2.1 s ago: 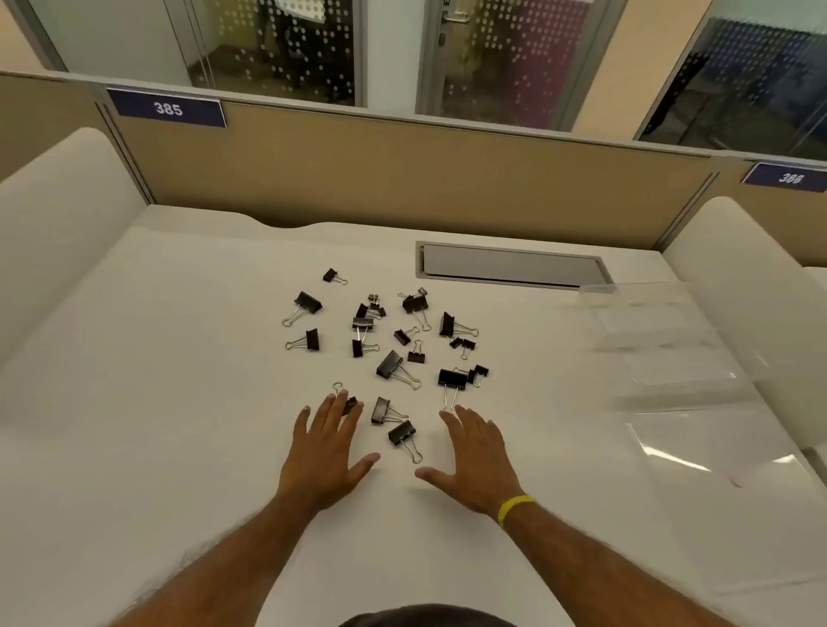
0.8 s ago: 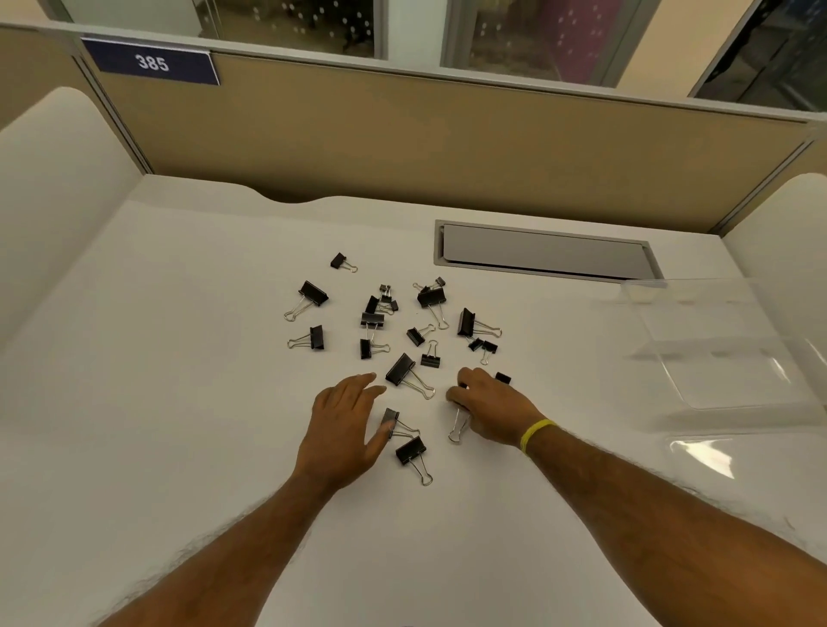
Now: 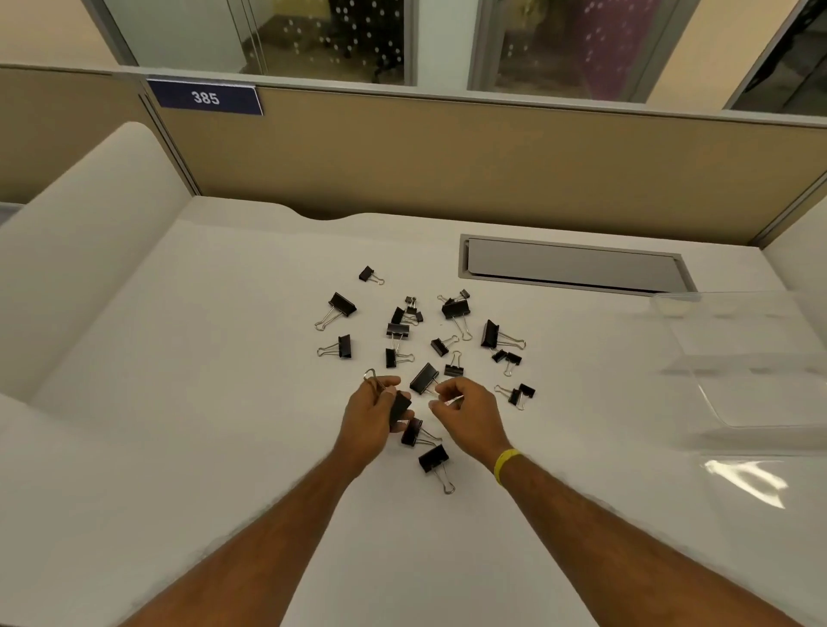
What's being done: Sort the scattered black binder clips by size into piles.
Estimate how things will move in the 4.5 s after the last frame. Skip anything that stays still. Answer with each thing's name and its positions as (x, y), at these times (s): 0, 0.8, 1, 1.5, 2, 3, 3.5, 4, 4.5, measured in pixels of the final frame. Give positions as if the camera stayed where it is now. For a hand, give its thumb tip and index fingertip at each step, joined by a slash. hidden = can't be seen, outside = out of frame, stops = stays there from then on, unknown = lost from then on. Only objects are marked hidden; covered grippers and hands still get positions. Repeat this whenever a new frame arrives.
large black binder clip: (398, 408) (342, 371) (331, 370) (312, 354) (287, 315) (301, 307) (308, 303) stops
large black binder clip: (424, 379) (384, 366) (351, 369) (309, 344) (279, 310) (310, 290) stops
left hand: (386, 388)/(397, 381) (345, 360)/(352, 362) (341, 341)/(361, 352) (322, 347)/(328, 342) (289, 308)/(281, 304) (321, 302)/(317, 292) (324, 316)/(305, 282) (375, 346)/(360, 307) (395, 350)/(381, 310)
right hand: (431, 399)/(436, 387) (375, 384)/(384, 352) (347, 383)/(345, 351) (315, 359)/(320, 319) (358, 310)/(330, 286) (344, 314)/(358, 291) (364, 316)/(374, 288) (421, 353)/(441, 316) (490, 345)/(487, 315)

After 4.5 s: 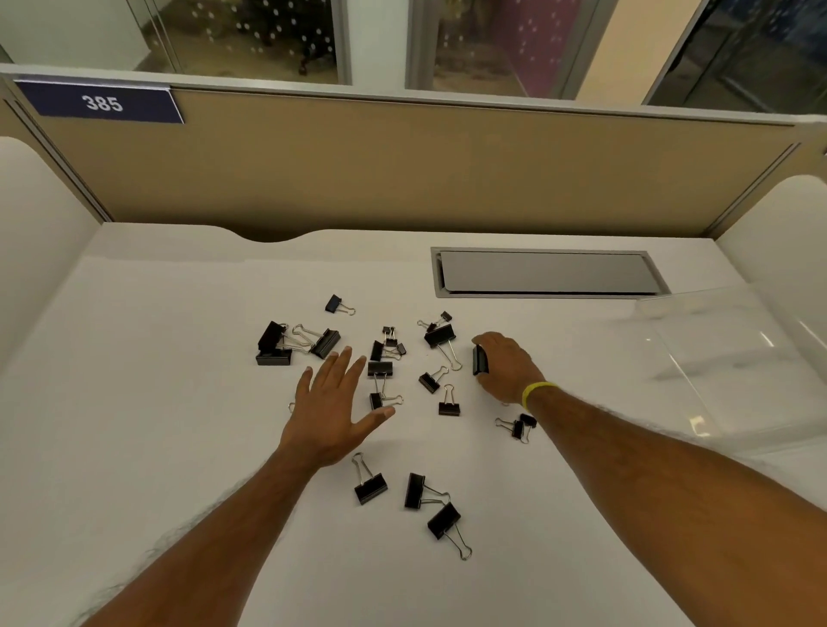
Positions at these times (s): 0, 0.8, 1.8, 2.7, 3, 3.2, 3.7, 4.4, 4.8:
large black binder clip: (481, 359) (394, 381) (262, 352) (280, 337) stops
large black binder clip: (441, 336) (441, 336) (359, 320) (303, 346) stops
small black binder clip: (333, 304) (333, 304) (333, 304) (333, 304) (333, 304) (333, 304) (335, 297) (274, 400) (255, 431)
medium black binder clip: (321, 397) (321, 397) (321, 397) (321, 397) (321, 397) (321, 397) (321, 397) (321, 397) (315, 418)
left hand: (389, 405)/(362, 353) (394, 363)/(402, 356) (276, 338)/(267, 339) (287, 331)/(277, 318) (275, 328)/(266, 313) (279, 328)/(269, 310) (286, 323)/(276, 305) (265, 387)/(268, 386) (240, 428)/(242, 423)
right hand: (485, 375)/(476, 341) (399, 395)/(399, 348) (347, 331)/(362, 313) (300, 345)/(315, 323) (345, 315)/(350, 298) (340, 310)/(343, 289) (329, 303)/(331, 291) (312, 400)/(307, 370) (306, 437)/(308, 408)

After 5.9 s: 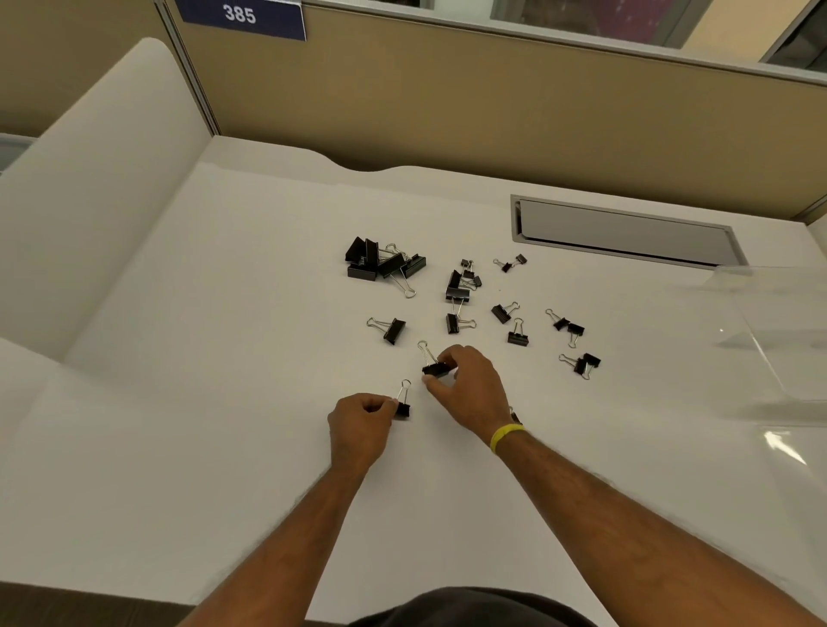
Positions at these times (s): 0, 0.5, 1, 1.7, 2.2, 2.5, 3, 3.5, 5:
medium black binder clip: (437, 368) (419, 322) (372, 340) (367, 336) (368, 340) stops
medium black binder clip: (457, 295) (457, 295) (457, 295) (468, 287) (427, 306) (375, 322) (382, 342) hidden hidden
left hand: (390, 399)/(394, 403) (394, 350)/(371, 331) (374, 344)/(374, 328) (376, 336)/(377, 315) (408, 314)/(405, 304) (359, 308)/(369, 320) (375, 321)/(373, 327) (377, 315)/(371, 322) (460, 297)/(457, 286)
right hand: (425, 374)/(438, 361) (413, 332)/(420, 318) (400, 334)/(411, 316) (457, 290)/(471, 289) (426, 291)/(423, 312) (404, 312)/(405, 334) (401, 361)/(404, 329) (442, 314)/(444, 304) (453, 331)/(464, 322)

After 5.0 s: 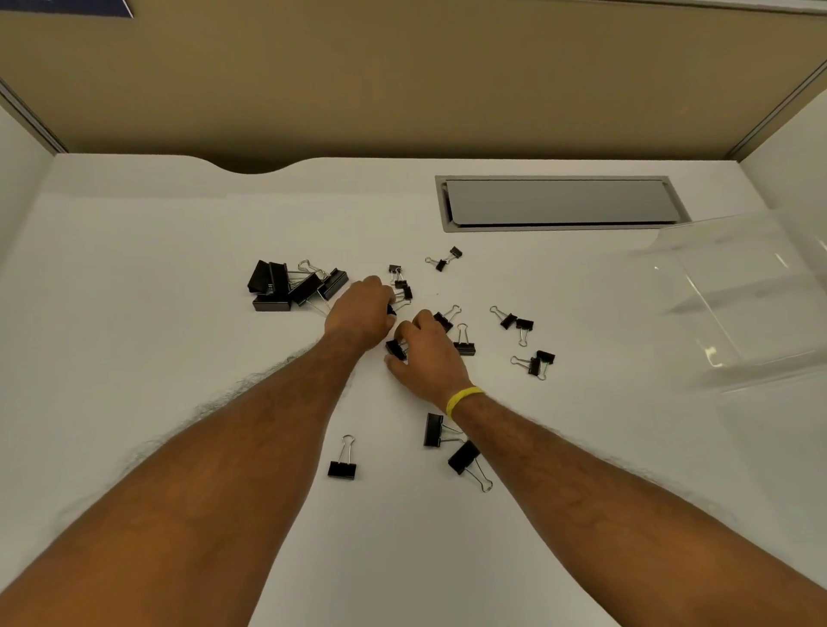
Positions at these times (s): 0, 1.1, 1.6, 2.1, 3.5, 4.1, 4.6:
small black binder clip: (342, 469) (342, 469) (349, 481) hidden hidden (345, 488) (345, 488)
small black binder clip: (395, 349) (369, 469) (368, 475) hidden hidden (371, 472) (371, 472)
small black binder clip: (390, 308) (308, 473) (322, 491) hidden (321, 492) stops
medium black binder clip: (433, 430) (433, 430) (433, 430) (433, 430) (414, 427) (309, 394) (290, 391)
medium black binder clip: (464, 456) (464, 456) (464, 456) (464, 459) (456, 405) (366, 383) (327, 371)
left hand: (392, 311)/(389, 297) (329, 481)/(314, 453) (344, 499)/(327, 467) (397, 472)/(375, 436) (398, 410)/(421, 419) (301, 374)/(301, 378) (278, 369)/(275, 376)
right hand: (389, 355)/(401, 341) (367, 476)/(356, 457) (358, 497)/(352, 456) (438, 477)/(466, 423) (454, 416)/(454, 388) (349, 402)/(361, 376) (314, 394)/(321, 360)

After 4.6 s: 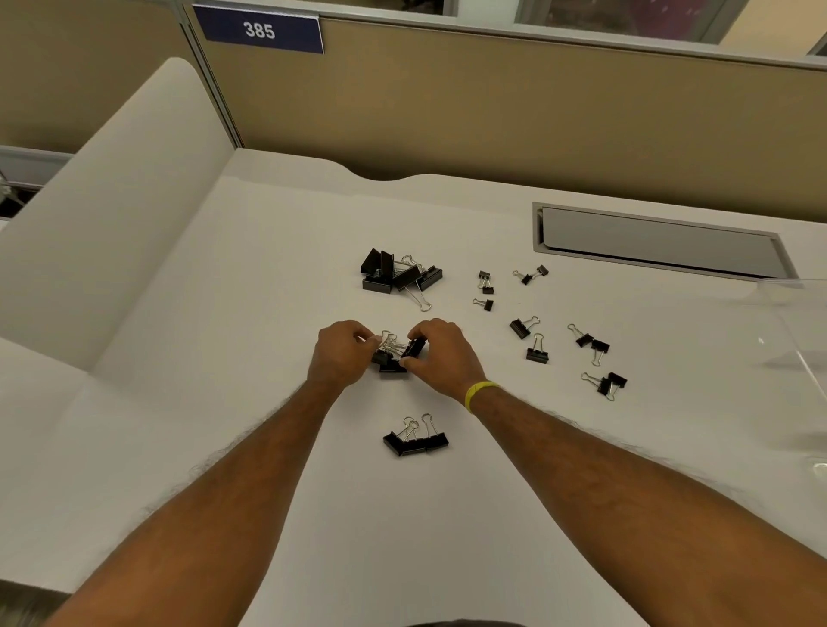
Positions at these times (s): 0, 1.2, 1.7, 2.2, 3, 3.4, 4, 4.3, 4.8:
medium black binder clip: (381, 357) (403, 369) stops
small black binder clip: (538, 356) (538, 356) (537, 355) (536, 355) (489, 340) (474, 347) (457, 359) (422, 401) (381, 419)
small black binder clip: (519, 328) (519, 328) (519, 328) (519, 328) (519, 328) (513, 320) (482, 356) (470, 401) (462, 433)
left hand: (377, 336)/(371, 342) (429, 385)/(408, 334) (472, 400)/(468, 359) (500, 385)/(496, 352) (483, 336)/(483, 331) (468, 343)/(465, 335) (449, 354)/(451, 347) (415, 394)/(424, 384) (396, 420)/(397, 415)
right hand: (403, 361)/(412, 336) (434, 392)/(450, 339) (502, 399)/(521, 350) (523, 356)/(550, 345) (521, 344)/(535, 331) (505, 327)/(515, 324) (477, 362)/(480, 352) (460, 407)/(467, 399) (449, 450)/(457, 420)

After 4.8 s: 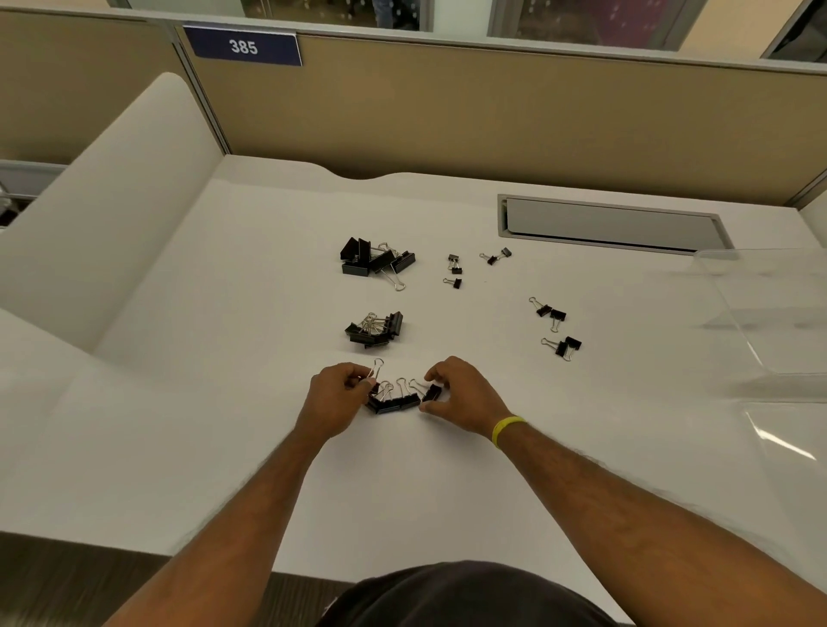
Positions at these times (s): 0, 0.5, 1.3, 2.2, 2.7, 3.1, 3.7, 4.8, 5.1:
small black binder clip: (358, 380) (412, 399) hidden hidden hidden hidden hidden hidden hidden
tiny black binder clip: (505, 252) (505, 252) (505, 252) (505, 252) (505, 252) (495, 258) (480, 267) (499, 350) (510, 387)
tiny black binder clip: (491, 260) (491, 260) (491, 260) (491, 260) (491, 260) (486, 266) (480, 280) hidden hidden
tiny black binder clip: (454, 259) (454, 259) (454, 259) (454, 259) (454, 259) (469, 266) (466, 271) hidden hidden
tiny black binder clip: (457, 283) (457, 283) (457, 283) (457, 283) (458, 284) (459, 285) (460, 285) (485, 351) (491, 389)
left hand: (371, 380)/(372, 377) (417, 384)/(409, 386) (420, 394)/(411, 359) (471, 338)/(456, 297) (479, 302)/(465, 265) (483, 302)/(476, 277) (465, 293)/(451, 263) (485, 360)/(485, 350) (491, 396)/(488, 384)
right hand: (420, 406)/(427, 380) (433, 401)/(429, 377) (437, 399)/(441, 362) (484, 346)/(501, 306) (482, 285)/(499, 255) (488, 275)/(492, 258) (471, 290)/(474, 253) (498, 366)/(495, 352) (502, 403)/(501, 387)

